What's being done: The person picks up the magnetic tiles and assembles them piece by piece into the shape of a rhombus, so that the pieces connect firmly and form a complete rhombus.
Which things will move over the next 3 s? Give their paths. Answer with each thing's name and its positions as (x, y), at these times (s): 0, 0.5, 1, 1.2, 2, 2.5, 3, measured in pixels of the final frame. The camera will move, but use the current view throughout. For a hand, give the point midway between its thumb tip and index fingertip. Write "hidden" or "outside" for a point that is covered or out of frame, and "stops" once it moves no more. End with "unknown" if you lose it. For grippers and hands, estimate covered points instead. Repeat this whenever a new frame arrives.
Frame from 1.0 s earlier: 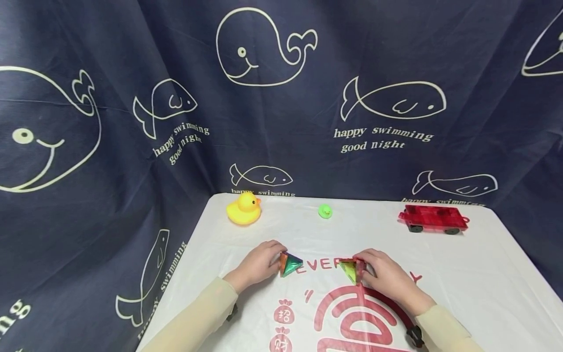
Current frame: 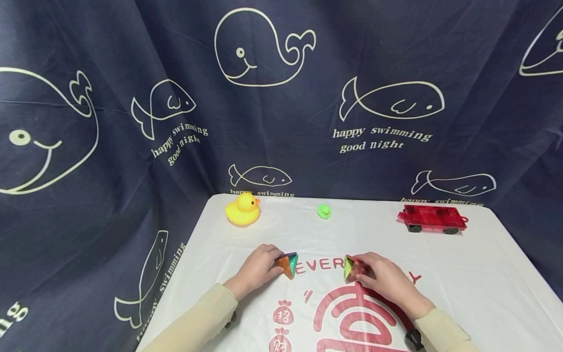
green, blue and orange magnetic tile pyramid: (288, 264) (296, 266) (302, 265) (304, 264) (312, 264) stops
red and yellow magnetic tile pyramid: (354, 268) (343, 268) (337, 267) (335, 266) (330, 264) stops
left hand: (289, 263) (298, 265) (305, 264) (307, 264) (314, 264) stops
right hand: (361, 270) (350, 268) (343, 267) (342, 267) (337, 265) (337, 264) (333, 262)

